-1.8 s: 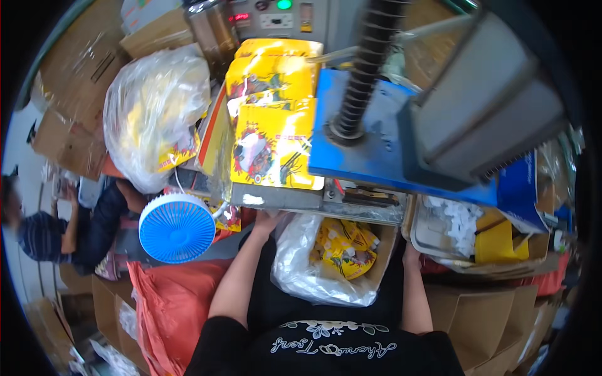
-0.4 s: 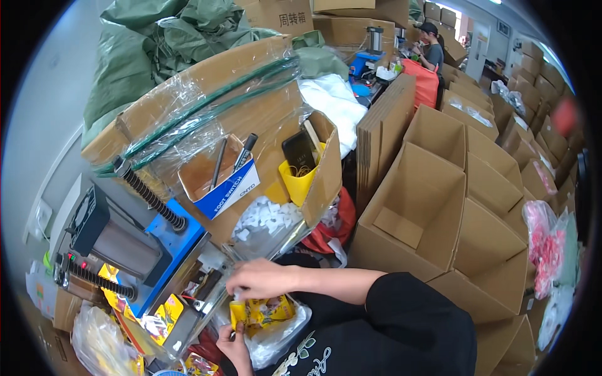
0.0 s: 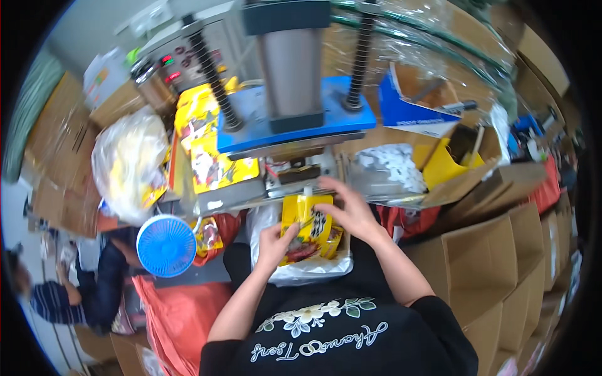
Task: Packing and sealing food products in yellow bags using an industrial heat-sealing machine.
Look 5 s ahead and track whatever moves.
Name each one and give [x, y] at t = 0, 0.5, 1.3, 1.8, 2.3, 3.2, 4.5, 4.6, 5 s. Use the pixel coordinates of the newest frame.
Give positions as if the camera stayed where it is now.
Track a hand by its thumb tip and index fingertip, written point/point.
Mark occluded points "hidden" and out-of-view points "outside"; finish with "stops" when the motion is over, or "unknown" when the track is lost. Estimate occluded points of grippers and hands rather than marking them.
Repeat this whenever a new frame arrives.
yellow printed pouch: [307, 222] [292, 207] [316, 240] [316, 240] [316, 240] hidden hidden hidden hidden
yellow printed pouch: [224, 165] [224, 165] [238, 180] [291, 223] [305, 222] [316, 210] hidden hidden hidden
yellow printed pouch: hidden hidden hidden [218, 175] [218, 175] [218, 175] [303, 215] [306, 208] [304, 198]
white plastic spout: [308, 192] [290, 167] hidden hidden hidden hidden hidden hidden hidden
left hand: [297, 225]/[296, 231] [277, 195]/[281, 194] [221, 205]/[220, 198] [287, 236]/[287, 231] [295, 231]/[292, 227] [275, 194]/[280, 192] [294, 204]/[298, 210] [294, 195]/[299, 198] [248, 177]/[242, 171]
right hand: [322, 204]/[323, 180] [361, 182]/[361, 174] [355, 192]/[359, 179] [338, 207]/[336, 198] [335, 216]/[330, 206] [372, 181]/[376, 173] [347, 188]/[347, 172] [377, 178]/[379, 169] [378, 174]/[382, 163]

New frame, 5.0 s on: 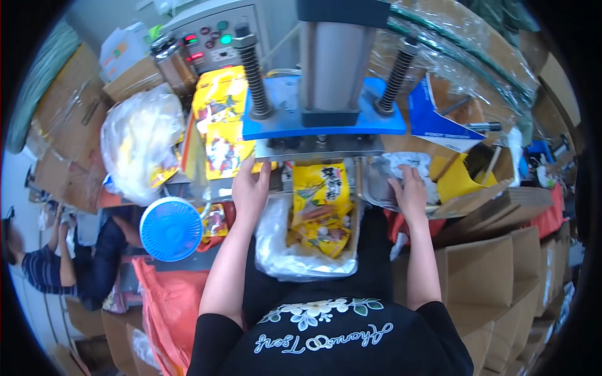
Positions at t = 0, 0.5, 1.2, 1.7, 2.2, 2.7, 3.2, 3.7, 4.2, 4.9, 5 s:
yellow printed pouch: [235, 152] [265, 191] [321, 208] [319, 199] [319, 199] hidden hidden hidden hidden hidden hidden
yellow printed pouch: hidden [236, 153] [236, 153] [236, 153] [282, 200] [323, 218] [320, 201] [325, 197] hidden hidden hidden
yellow printed pouch: hidden hidden hidden hidden [235, 152] [235, 152] [235, 152] [249, 183] [315, 230] [318, 196] [318, 196]
white plastic spout: hidden [390, 179] [319, 163] hidden hidden hidden hidden hidden hidden hidden hidden
white plastic spout: hidden hidden hidden [389, 173] [364, 183] [329, 191] hidden hidden hidden hidden hidden
white plastic spout: hidden hidden hidden hidden hidden hidden hidden [393, 179] [330, 217] [322, 188] [320, 184]
left hand: [265, 166]/[260, 159] [265, 206]/[263, 201] [314, 194]/[317, 199] [267, 168]/[250, 153] [279, 216]/[279, 213] [315, 223]/[313, 225] [310, 185]/[313, 188] [241, 199]/[239, 194] [306, 237]/[307, 236] [283, 172]/[276, 162] [261, 175]/[242, 151]
right hand: [394, 180]/[400, 168] [390, 186]/[389, 174] [376, 185]/[379, 172] [391, 178]/[390, 169] [366, 189]/[367, 177] [339, 206]/[336, 176] [399, 191]/[401, 182] [391, 181]/[392, 173] [330, 223]/[326, 210] [393, 182]/[393, 172] [391, 180]/[392, 170]

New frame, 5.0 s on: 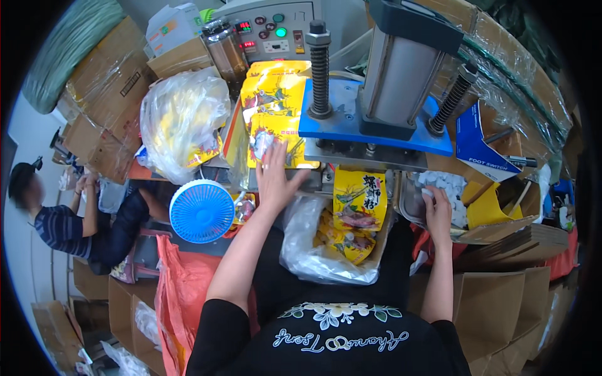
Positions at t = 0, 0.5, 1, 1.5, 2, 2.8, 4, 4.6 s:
yellow printed pouch: [280, 141] [328, 207] [354, 219] [358, 204] [358, 204] hidden hidden hidden
yellow printed pouch: hidden [282, 144] [282, 144] [282, 144] [282, 150] [349, 222] [366, 202] hidden
yellow printed pouch: hidden hidden hidden hidden hidden [284, 148] [332, 202] [346, 228]
white plastic spout: [362, 190] [359, 170] hidden hidden hidden hidden hidden hidden
white plastic spout: [427, 193] [397, 198] [361, 177] hidden hidden hidden hidden hidden
white plastic spout: hidden hidden hidden hidden [438, 187] [369, 209] hidden hidden
white plastic spout: hidden hidden hidden hidden hidden hidden [412, 203] [367, 218]
left hand: [304, 171]/[288, 144] [321, 219]/[318, 218] [348, 210]/[346, 215] [338, 180]/[335, 174] [283, 183]/[281, 175] [346, 230]/[343, 230] [329, 216]/[330, 205] [332, 235]/[332, 232]
right hand: [426, 197]/[429, 188] [396, 203]/[399, 192] [394, 199]/[400, 178] [432, 198]/[438, 188] [438, 193]/[440, 178] [371, 220]/[369, 201] [416, 207]/[414, 196] [373, 224]/[368, 214]

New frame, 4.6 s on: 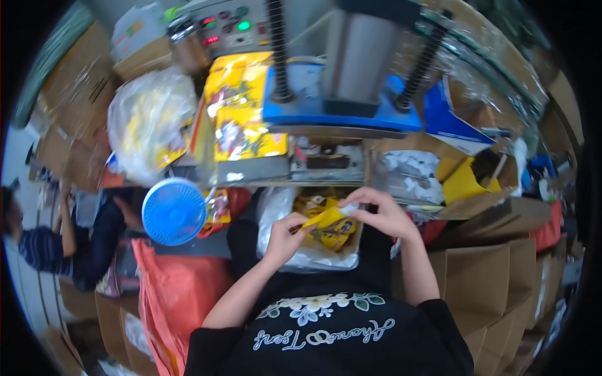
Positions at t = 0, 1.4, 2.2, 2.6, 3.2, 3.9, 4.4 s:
yellow printed pouch: [326, 219] [332, 201] [332, 201] [332, 201] hidden hidden hidden
yellow printed pouch: [248, 135] [249, 158] [335, 225] [338, 218] [338, 197] stops
yellow printed pouch: hidden hidden [258, 136] [258, 136] [258, 136] [258, 136] [276, 173]
white plastic spout: [347, 208] hidden [335, 192] [335, 192] hidden hidden hidden
white plastic spout: hidden [397, 174] [347, 214] [354, 204] hidden hidden hidden
left hand: [313, 227]/[312, 225] [238, 183]/[234, 175] [322, 234]/[320, 230] [331, 229]/[328, 226] [331, 182]/[335, 186] [275, 157]/[266, 136] [271, 187]/[271, 179]
right hand: [353, 214]/[347, 204] [391, 180]/[396, 174] [348, 219]/[345, 211] [356, 209]/[351, 201] [343, 221]/[343, 204] [348, 263]/[342, 248] [409, 187]/[408, 180]

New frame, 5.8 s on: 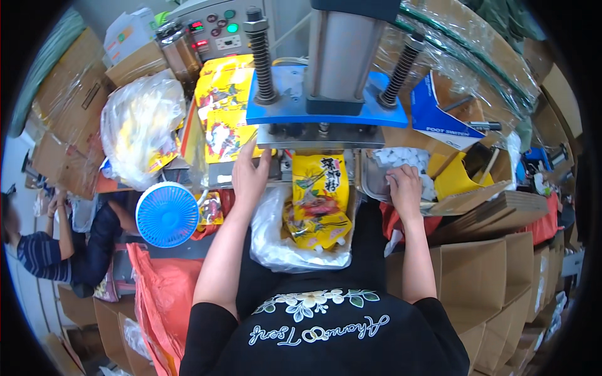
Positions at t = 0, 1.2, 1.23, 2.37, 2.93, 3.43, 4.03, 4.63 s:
yellow printed pouch: [235, 137] [323, 214] [324, 214] [320, 185] hidden hidden hidden hidden
yellow printed pouch: hidden [237, 136] [237, 136] [233, 156] [324, 224] [313, 200] [313, 191] [313, 191]
yellow printed pouch: hidden hidden hidden hidden [235, 138] [235, 138] [235, 138] [263, 174]
white plastic spout: hidden hidden hidden [389, 171] [342, 207] [317, 164] hidden hidden
left hand: [270, 151]/[262, 139] [314, 221]/[313, 218] [315, 219]/[314, 218] [251, 189]/[250, 180] [321, 227]/[319, 222] [307, 197]/[308, 201] [300, 160]/[299, 160] [280, 183]/[276, 177]
right hand: [390, 179]/[391, 174] [347, 214]/[337, 201] [346, 211]/[336, 197] [392, 175]/[392, 166] [342, 210]/[336, 201] [353, 188]/[352, 175] [388, 160]/[389, 147] [387, 163]/[383, 158]

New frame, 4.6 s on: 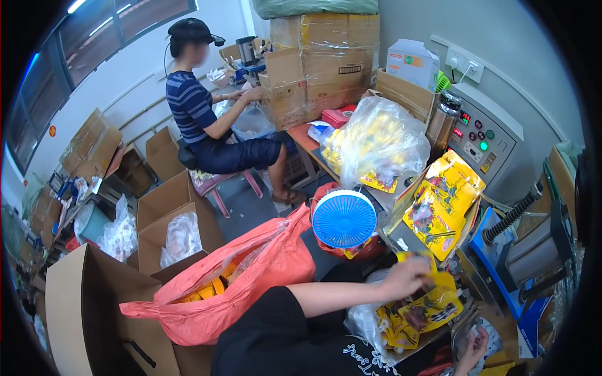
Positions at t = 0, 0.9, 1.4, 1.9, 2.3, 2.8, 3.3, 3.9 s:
yellow printed pouch: [428, 270] [428, 312] [436, 310] [436, 310] [436, 310] hidden hidden hidden
yellow printed pouch: [435, 227] [435, 227] [435, 227] [430, 237] [421, 253] [425, 322] [429, 315] [437, 306]
white plastic spout: hidden hidden hidden hidden hidden [446, 337] [451, 295] hidden
left hand: [425, 284]/[427, 277] [437, 302]/[432, 304] [447, 254]/[442, 253] [435, 235]/[436, 217] [407, 269]/[420, 258] [412, 319]/[416, 316] [427, 308]/[418, 312] [430, 265]/[431, 249]
right hand: [476, 332]/[476, 326] [468, 334]/[474, 328] [474, 338]/[481, 332] [477, 342]/[485, 334] [481, 340]/[488, 335] [449, 342]/[453, 336] [455, 329]/[465, 320] [477, 328]/[483, 323]

